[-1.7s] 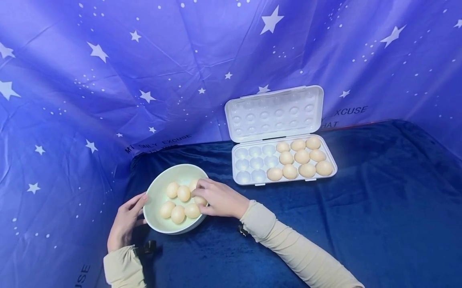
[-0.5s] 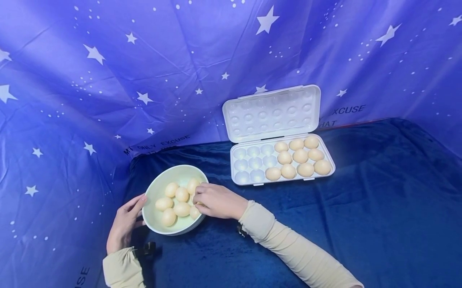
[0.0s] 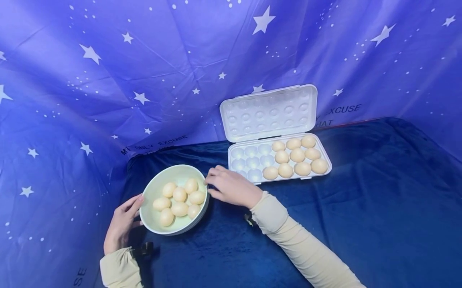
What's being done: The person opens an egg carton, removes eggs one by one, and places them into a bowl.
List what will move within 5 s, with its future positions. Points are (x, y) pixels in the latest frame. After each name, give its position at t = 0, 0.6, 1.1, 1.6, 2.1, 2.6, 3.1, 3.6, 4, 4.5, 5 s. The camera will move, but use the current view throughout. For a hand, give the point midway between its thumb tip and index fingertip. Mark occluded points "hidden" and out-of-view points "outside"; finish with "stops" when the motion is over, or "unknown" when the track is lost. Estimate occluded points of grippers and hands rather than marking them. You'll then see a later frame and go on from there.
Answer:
light brown egg: (270, 173) (270, 173) (270, 173) (270, 173) (269, 172) (269, 172) (268, 170) (258, 159) (239, 167) (224, 174) (206, 183)
right hand: (213, 189) (248, 173) (266, 171) (274, 171) (277, 173) (276, 172) (275, 170) (261, 161) (241, 170) (227, 177) (207, 185)

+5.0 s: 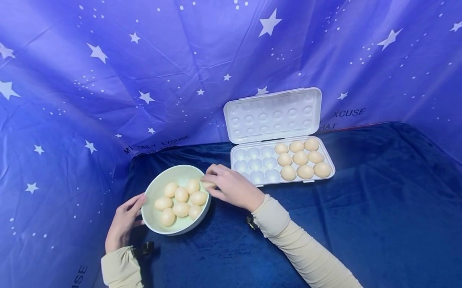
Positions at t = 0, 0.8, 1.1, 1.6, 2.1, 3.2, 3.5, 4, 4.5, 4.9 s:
light brown egg: (208, 184) (195, 199) (195, 203) (194, 206) (193, 212) stops
light brown egg: (288, 173) (288, 173) (288, 173) (288, 173) (288, 173) (286, 172) (286, 173) (283, 168) (259, 167) (232, 176)
right hand: (209, 185) (198, 204) (197, 210) (198, 211) (234, 192) (294, 173) (296, 174) (292, 172) (262, 171) (235, 181)

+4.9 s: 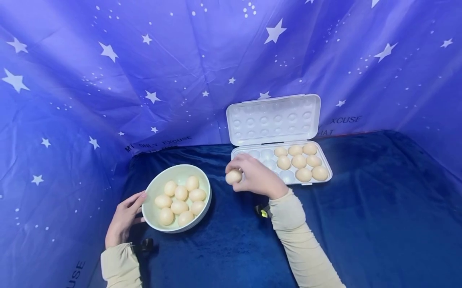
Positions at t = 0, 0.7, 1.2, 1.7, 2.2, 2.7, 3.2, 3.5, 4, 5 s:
light brown egg: (233, 177) (205, 188) (200, 191) (200, 199) stops
right hand: (236, 181) (207, 192) (201, 197) (202, 202) (208, 187) (250, 163) (272, 161) (281, 162) (287, 163) (285, 160)

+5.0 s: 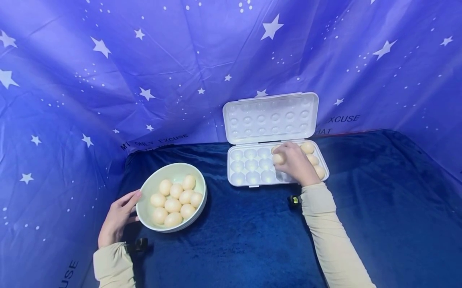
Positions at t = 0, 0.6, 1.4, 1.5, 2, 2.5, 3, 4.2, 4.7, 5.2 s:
light brown egg: (279, 158) (255, 157) (210, 177) (204, 181) (195, 187) stops
right hand: (282, 159) (258, 159) (210, 179) (205, 182) (197, 189) (199, 191) (204, 188) (260, 156) (274, 149) (283, 155)

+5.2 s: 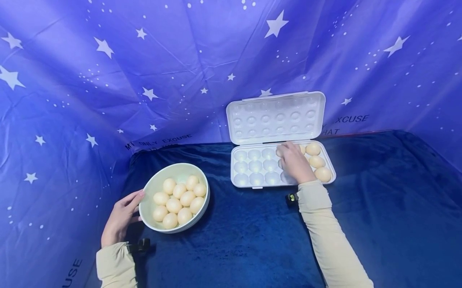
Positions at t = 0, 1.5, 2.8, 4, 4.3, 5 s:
light brown egg: (282, 150) (267, 147) (206, 171) (194, 184) stops
right hand: (287, 156) (271, 147) (208, 174) (201, 191) (202, 189) (244, 170)

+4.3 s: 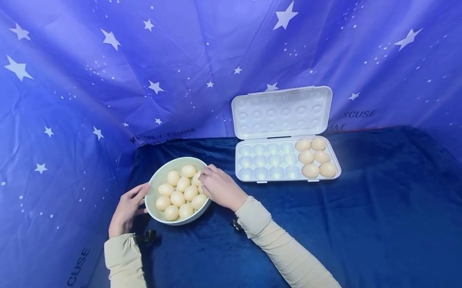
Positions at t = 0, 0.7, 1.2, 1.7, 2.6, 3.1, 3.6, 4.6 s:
light brown egg: (306, 157) (306, 157) hidden hidden (304, 157) (304, 156) (304, 154) (272, 149)
right hand: (207, 183) (249, 164) (279, 152) (298, 151) (309, 156) (309, 156) (308, 154) (273, 150)

